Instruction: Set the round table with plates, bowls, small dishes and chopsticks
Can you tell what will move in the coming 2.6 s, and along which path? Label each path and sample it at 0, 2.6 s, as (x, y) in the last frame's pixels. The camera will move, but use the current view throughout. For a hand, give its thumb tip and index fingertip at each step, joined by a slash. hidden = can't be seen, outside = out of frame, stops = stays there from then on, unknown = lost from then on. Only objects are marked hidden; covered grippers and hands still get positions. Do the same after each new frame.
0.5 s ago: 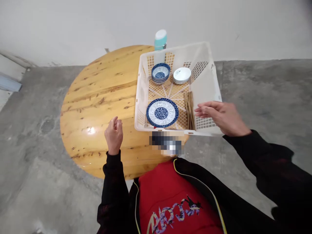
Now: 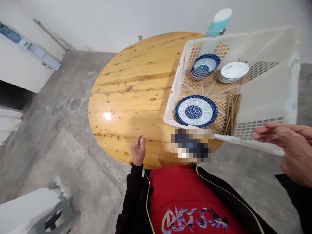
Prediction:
stack of blue-and-white plates: (195, 112) (205, 79)
left hand: (143, 139)/(144, 136) (176, 81)/(174, 88)
right hand: (267, 129)/(263, 130) (226, 82)/(228, 81)

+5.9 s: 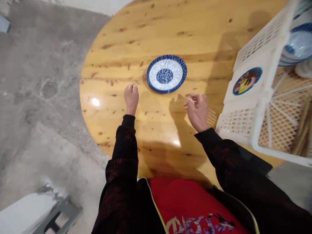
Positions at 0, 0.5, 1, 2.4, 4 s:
right hand: (187, 98)/(187, 97) (185, 175)/(182, 173) (209, 191)/(204, 184) (179, 139)/(176, 142) (191, 118)/(193, 117)

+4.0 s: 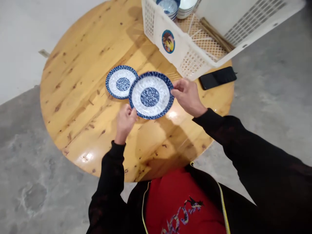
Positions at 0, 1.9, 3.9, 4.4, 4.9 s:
blue-and-white patterned plate: (151, 96) (175, 134) (169, 139) stops
blue-and-white patterned plate: hidden hidden hidden (126, 84) (123, 109)
left hand: (134, 109)/(133, 114) (163, 144)/(164, 150) (108, 93)/(106, 97) unknown
right hand: (170, 91)/(171, 90) (196, 138)/(196, 139) unknown

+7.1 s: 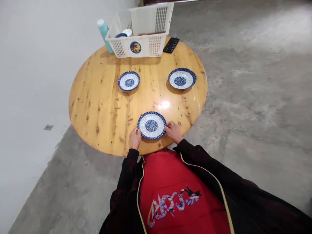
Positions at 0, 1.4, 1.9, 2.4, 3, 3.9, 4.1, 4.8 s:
left hand: (139, 129)/(139, 134) (138, 129)/(137, 134) (137, 128)/(136, 133) (126, 137)/(128, 141) (120, 146)/(122, 148) (126, 137)/(127, 140) (126, 133)/(128, 136) (116, 89)/(115, 92)
right hand: (165, 127)/(167, 126) (163, 126)/(164, 125) (162, 123)/(163, 123) (172, 125)/(174, 127) (171, 130)/(172, 131) (168, 126)/(168, 129) (170, 118)/(170, 119) (145, 88)/(144, 89)

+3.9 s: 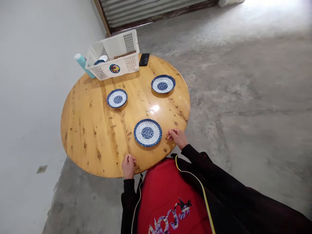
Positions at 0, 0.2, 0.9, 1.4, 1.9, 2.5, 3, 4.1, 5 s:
blue-and-white patterned plate: hidden hidden hidden (120, 100) (113, 106) (99, 174) (107, 177) (96, 146) (96, 146)
left hand: (130, 154)/(132, 158) (129, 150)/(132, 153) (107, 110)/(107, 113) (113, 103)/(110, 106) (103, 111)/(103, 116) (87, 173)/(86, 180) (95, 173)/(93, 179) (90, 141)/(86, 144) (89, 141)/(84, 144)
right hand: (167, 131)/(168, 133) (166, 122)/(167, 123) (134, 102)/(133, 103) (131, 100)/(131, 101) (124, 108)/(125, 110) (111, 177)/(114, 179) (118, 184)/(121, 187) (104, 154)/(106, 157) (104, 154)/(105, 157)

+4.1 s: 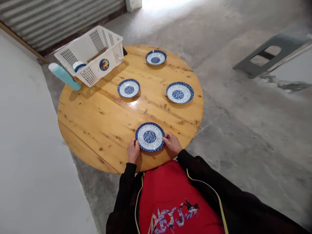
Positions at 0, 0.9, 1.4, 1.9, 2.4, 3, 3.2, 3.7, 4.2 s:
left hand: (137, 141)/(137, 146) (136, 143)/(135, 149) (135, 143)/(135, 149) (133, 143)/(135, 148) (125, 152)/(127, 154) (129, 154)/(130, 154) (130, 153)/(130, 154) (131, 151)/(132, 152) (131, 153)/(132, 155)
right hand: (163, 138)/(166, 139) (161, 141)/(164, 142) (161, 141)/(164, 142) (164, 130)/(166, 133) (181, 100)/(182, 102) (181, 104)/(181, 103) stops

